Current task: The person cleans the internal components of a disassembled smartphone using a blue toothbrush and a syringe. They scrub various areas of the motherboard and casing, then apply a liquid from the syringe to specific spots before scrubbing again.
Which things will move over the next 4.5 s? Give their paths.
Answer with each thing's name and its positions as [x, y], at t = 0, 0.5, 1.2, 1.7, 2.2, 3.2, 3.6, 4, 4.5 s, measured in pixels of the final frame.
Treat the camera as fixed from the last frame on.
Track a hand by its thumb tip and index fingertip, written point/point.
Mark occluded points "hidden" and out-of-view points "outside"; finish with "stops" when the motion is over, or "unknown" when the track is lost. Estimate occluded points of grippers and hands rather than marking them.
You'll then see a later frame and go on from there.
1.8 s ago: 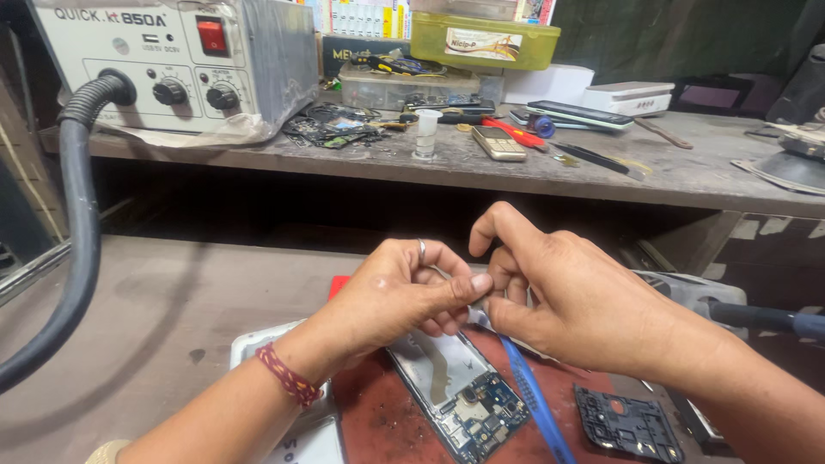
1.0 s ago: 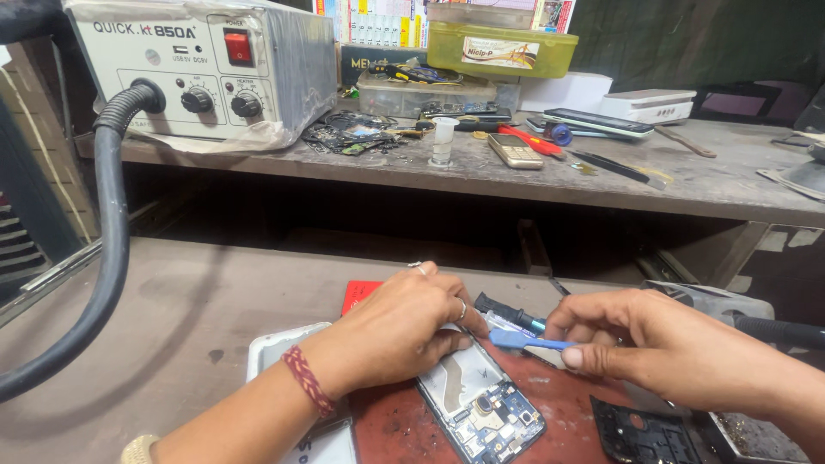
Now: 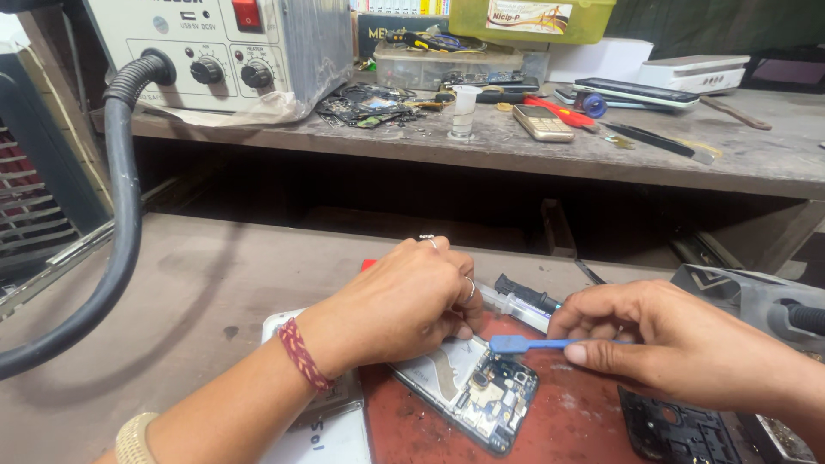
blue toothbrush: [552, 344] [552, 358] [555, 325] [551, 357] [539, 357] [544, 361] [542, 358] [542, 370] [544, 365]
left hand: [462, 330]/[472, 329] [466, 334]/[475, 335] [467, 340]/[473, 336] [471, 348]/[479, 338] [468, 344]/[481, 337] [452, 330]/[479, 339] [454, 331]/[481, 337] [453, 332]/[482, 338] [460, 331]/[487, 337]
right hand: [559, 351]/[560, 353] [568, 368]/[558, 359] [570, 332]/[561, 327] [562, 366]/[558, 356] [545, 368]/[546, 355] [548, 377]/[535, 356] [550, 376]/[537, 358] [550, 385]/[537, 362] [554, 383]/[540, 365]

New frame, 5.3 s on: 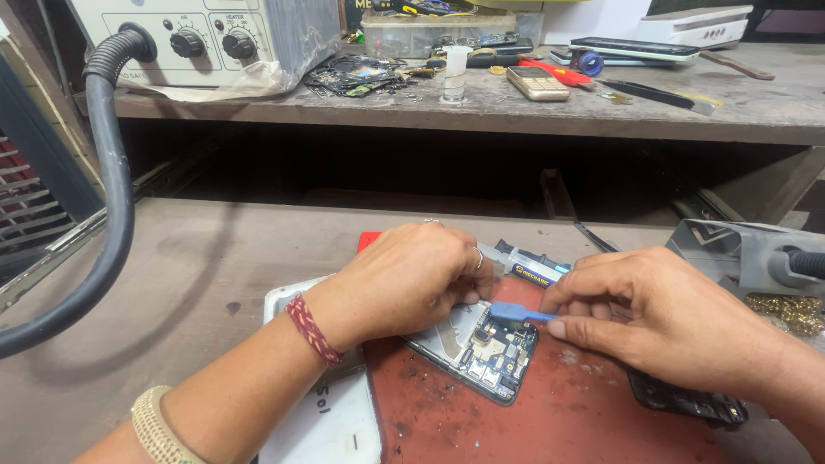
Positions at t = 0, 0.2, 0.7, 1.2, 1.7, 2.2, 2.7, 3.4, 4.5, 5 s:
blue toothbrush: [541, 317] [536, 321] [535, 325] [537, 330] [545, 323] [548, 320] [549, 308] [535, 298] [523, 314] [525, 312]
left hand: [457, 295]/[478, 295] [463, 300]/[482, 299] [463, 303]/[486, 302] [462, 303]/[484, 302] [468, 303]/[487, 300] [468, 304]/[487, 301] [478, 305]/[492, 301] [468, 305]/[484, 300] [456, 295]/[483, 290] [462, 300]/[477, 292]
right hand: [543, 329]/[547, 325] [548, 334]/[548, 325] [536, 343]/[533, 328] [541, 349]/[543, 339] [558, 340]/[552, 340] [552, 335]/[556, 336] [552, 323]/[570, 326] [544, 313]/[554, 299] [533, 330]/[540, 317] [536, 329]/[540, 317]

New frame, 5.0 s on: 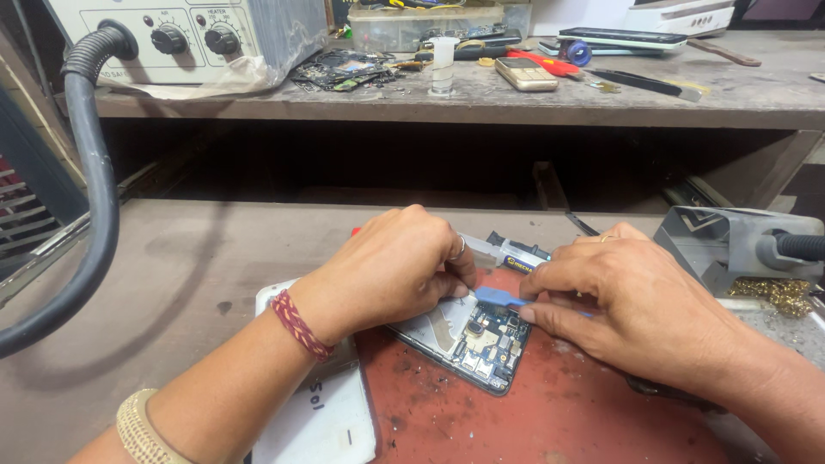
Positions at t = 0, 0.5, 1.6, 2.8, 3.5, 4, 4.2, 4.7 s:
left hand: [455, 291]/[470, 282] [455, 292]/[471, 282] [462, 316]/[469, 289] [471, 337]/[475, 286] [456, 325]/[476, 284] [473, 338]/[470, 287] [470, 338]/[471, 287] [476, 320]/[481, 287]

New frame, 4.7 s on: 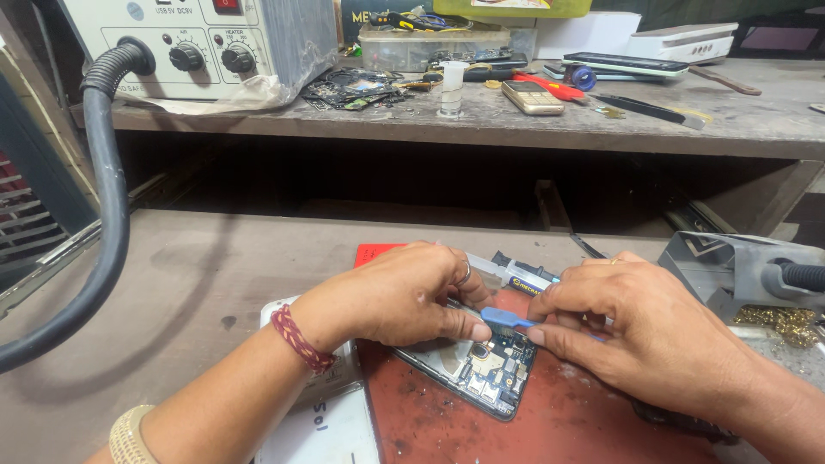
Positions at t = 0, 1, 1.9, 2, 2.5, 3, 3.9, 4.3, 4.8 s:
blue toothbrush: [526, 324] [526, 321] [524, 324] [525, 322] [526, 333] [530, 334] [542, 338] [543, 340] [530, 340]
left hand: [482, 342]/[487, 308] [488, 342]/[492, 311] [482, 335]/[493, 312] [479, 350]/[491, 311] [473, 354]/[490, 316] [470, 354]/[490, 315] stops
right hand: [538, 340]/[539, 328] [536, 338]/[538, 326] [537, 338]/[541, 326] [537, 339]/[539, 324] [535, 346]/[532, 337] [535, 348]/[538, 339] [539, 357]/[538, 343] stops

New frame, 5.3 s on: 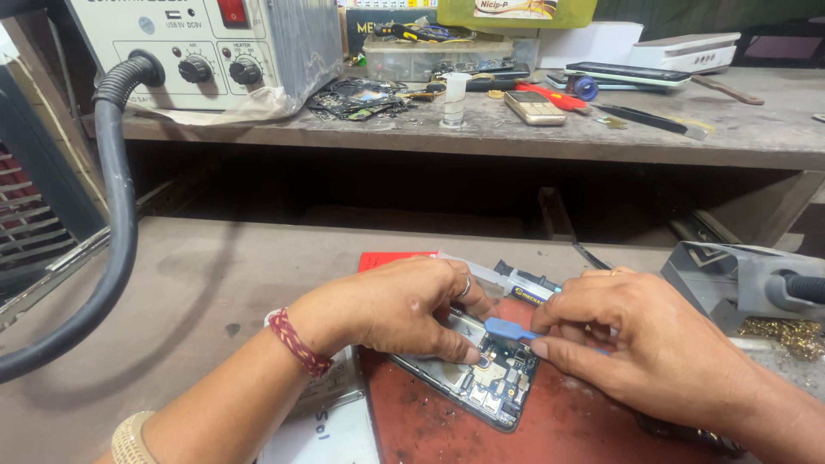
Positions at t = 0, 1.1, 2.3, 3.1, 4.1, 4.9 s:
blue toothbrush: [535, 336] [529, 339] [551, 349] [562, 340] [573, 333] [575, 336]
left hand: [472, 368]/[495, 324] [468, 368]/[491, 332] [467, 369]/[490, 326] [468, 366]/[490, 331] [469, 368]/[504, 310] [469, 368]/[496, 326]
right hand: [543, 351]/[542, 340] [538, 354]/[538, 343] [532, 362]/[526, 344] [536, 351]/[523, 330] [538, 344]/[515, 319] [535, 349]/[515, 325]

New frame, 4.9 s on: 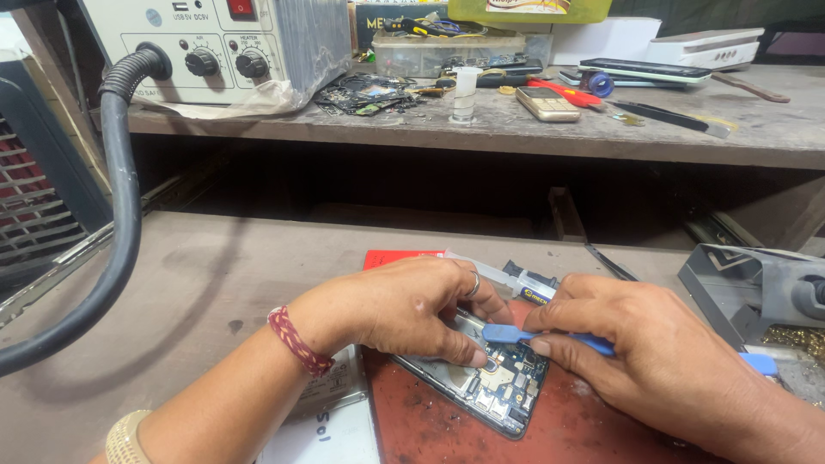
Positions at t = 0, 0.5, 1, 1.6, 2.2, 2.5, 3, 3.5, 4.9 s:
blue toothbrush: [588, 340] [592, 340] [588, 342] [592, 340] [594, 346] [597, 348] [606, 336] [604, 340] [608, 333]
left hand: [477, 371]/[505, 328] [476, 370]/[505, 327] [474, 368]/[500, 329] [476, 370]/[499, 328] [475, 369]/[498, 329] [476, 370]/[500, 327] [479, 368]/[498, 319] [477, 371]/[498, 329] [481, 369]/[522, 312]
right hand: [546, 353]/[525, 328] [546, 351]/[527, 326] [547, 349]/[513, 316] [554, 349]/[514, 314] [550, 354]/[510, 319] [542, 357]/[508, 328] [564, 345]/[528, 315] [558, 349]/[526, 322] [551, 343]/[532, 318]

